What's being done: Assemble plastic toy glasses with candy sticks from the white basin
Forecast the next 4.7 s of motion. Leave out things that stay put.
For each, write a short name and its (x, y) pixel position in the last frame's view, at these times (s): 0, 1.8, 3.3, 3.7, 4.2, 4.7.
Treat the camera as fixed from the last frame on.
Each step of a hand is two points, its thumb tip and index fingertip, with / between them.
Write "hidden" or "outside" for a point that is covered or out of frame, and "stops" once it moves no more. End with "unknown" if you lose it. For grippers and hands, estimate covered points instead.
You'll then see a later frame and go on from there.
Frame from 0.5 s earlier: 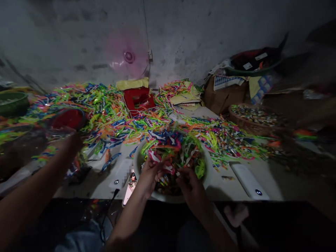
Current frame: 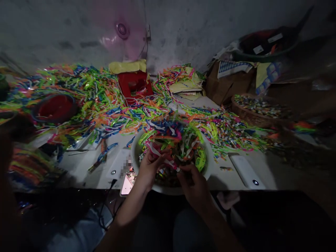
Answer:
pink plastic toy glasses: (159, 153) (93, 155) stops
right hand: (178, 174)/(179, 171) (206, 169)/(196, 160) (199, 169)/(196, 164) (185, 174)/(186, 175) (176, 174)/(178, 173) (178, 174)/(178, 174)

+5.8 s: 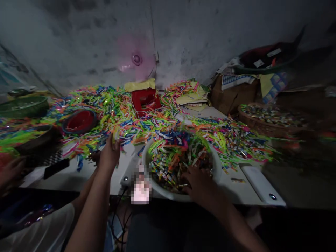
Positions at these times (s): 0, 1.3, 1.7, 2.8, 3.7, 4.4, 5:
green plastic toy glasses: hidden (153, 162) (161, 167) (171, 158) (170, 165) (152, 159) hidden
left hand: (124, 141)/(119, 136) (158, 158)/(156, 156) (169, 166)/(168, 157) (179, 167)/(174, 162) (178, 165)/(174, 163) (162, 162)/(158, 155) (160, 179)/(164, 172)
right hand: (186, 186)/(182, 180) (184, 174)/(181, 169) (179, 185)/(180, 184) unknown

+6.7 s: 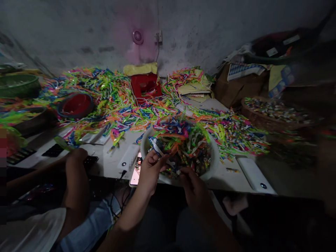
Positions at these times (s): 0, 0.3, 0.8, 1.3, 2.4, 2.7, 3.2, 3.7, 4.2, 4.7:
blue plastic toy glasses: (159, 150) (159, 151) (158, 159) (118, 131) (116, 144) (116, 144) hidden hidden hidden hidden
green plastic toy glasses: hidden hidden hidden hidden (152, 144) (163, 155) (184, 183) (156, 157) (155, 160) (151, 163)
left hand: (169, 155)/(166, 154) (169, 155)/(167, 152) (171, 163)/(166, 161) (126, 139)/(119, 131) (155, 141)/(149, 136) (171, 158)/(167, 151) (179, 186)/(181, 178) (165, 159)/(160, 153) (166, 162)/(163, 158) (157, 163)/(156, 158)
right hand: (182, 175)/(178, 172) (181, 175)/(176, 172) (178, 175)/(174, 177) (178, 172)/(178, 170) (187, 163)/(181, 163) (186, 169)/(182, 166) (188, 164)/(192, 170) (180, 177)/(177, 176) (176, 179)/(173, 181) (171, 179)/(168, 180)

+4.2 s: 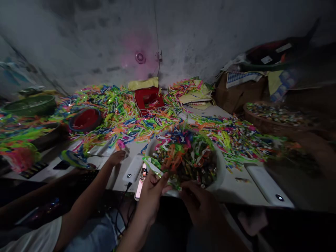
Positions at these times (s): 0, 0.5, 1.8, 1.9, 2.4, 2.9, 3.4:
green plastic toy glasses: (158, 171) (154, 174) (120, 157) (120, 157) hidden hidden hidden
orange plastic toy glasses: hidden hidden (162, 153) (164, 155) (180, 176) (159, 161) (165, 167)
left hand: (169, 172)/(167, 169) (161, 173)/(160, 169) (169, 154)/(168, 151) (174, 158)/(175, 155) (162, 169)/(159, 163) (171, 165)/(165, 156) (173, 168)/(166, 154)
right hand: (180, 190)/(178, 192) (175, 190)/(173, 191) (202, 171)/(195, 173) (192, 176)/(187, 176) (185, 181)/(185, 198) (191, 181)/(188, 181) (186, 185)/(187, 185)

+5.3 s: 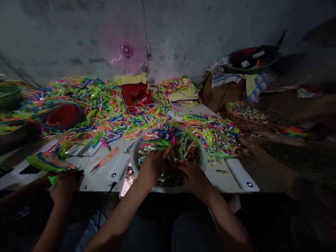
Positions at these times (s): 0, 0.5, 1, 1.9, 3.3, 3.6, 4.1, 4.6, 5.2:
orange plastic toy glasses: (166, 153) (158, 164) (160, 168) (147, 164) hidden hidden (112, 153) stops
left hand: (167, 153)/(167, 150) (143, 161)/(143, 157) (151, 162)/(149, 157) (153, 163)/(155, 161) unknown
right hand: (185, 174)/(177, 172) (178, 165)/(177, 165) (179, 167)/(175, 168) (169, 181)/(164, 176) (180, 174)/(178, 168) (182, 166)/(184, 164) (180, 165)/(179, 162) unknown

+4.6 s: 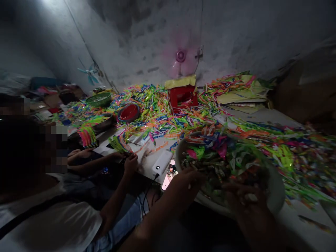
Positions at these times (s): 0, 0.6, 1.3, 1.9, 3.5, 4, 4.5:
green plastic toy glasses: hidden (193, 188) (185, 179) (188, 180) (147, 153) stops
green plastic toy glasses: hidden hidden hidden hidden hidden (191, 175) (192, 197)
left hand: (201, 179)/(208, 179) (195, 175)/(197, 171) (190, 177)/(181, 160) (193, 178)/(184, 162) (185, 143)/(189, 139) (201, 180)/(200, 169) (197, 196)/(202, 188)

